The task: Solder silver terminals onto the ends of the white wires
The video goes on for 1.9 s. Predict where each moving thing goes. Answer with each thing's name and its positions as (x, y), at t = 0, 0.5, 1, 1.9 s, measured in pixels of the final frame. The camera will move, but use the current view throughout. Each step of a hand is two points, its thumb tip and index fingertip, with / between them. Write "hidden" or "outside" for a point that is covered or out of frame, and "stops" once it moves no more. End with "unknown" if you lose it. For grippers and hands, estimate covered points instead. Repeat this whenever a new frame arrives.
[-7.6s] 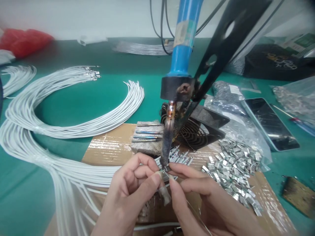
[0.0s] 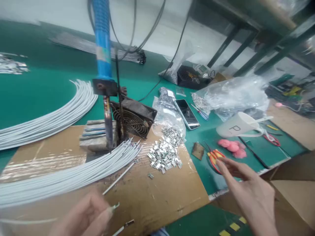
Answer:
red-handled scissors: (215, 159) (192, 188) outside outside
white wires with stripped ends: hidden (100, 215) (100, 230) (102, 230)

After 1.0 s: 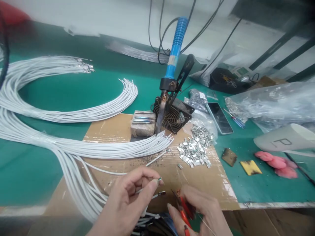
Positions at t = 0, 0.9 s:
left hand: (162, 176)/(161, 187) (166, 183)/(164, 184)
right hand: (170, 204)/(188, 221) (174, 205)/(192, 214)

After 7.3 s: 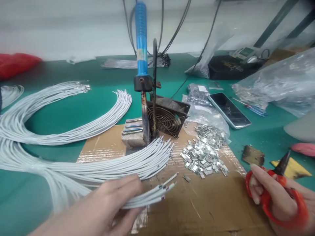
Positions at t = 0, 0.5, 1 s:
white wires with stripped ends: (150, 195) (148, 187) (148, 196)
left hand: (135, 205)/(142, 207) (156, 191)/(148, 203) (156, 208)/(143, 211)

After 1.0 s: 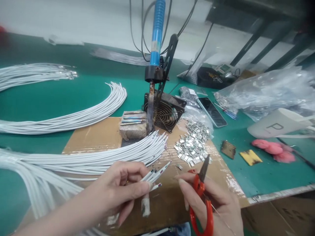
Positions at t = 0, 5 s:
red-handled scissors: (200, 191) (188, 201)
right hand: (178, 180)/(178, 184) (173, 193)/(199, 208)

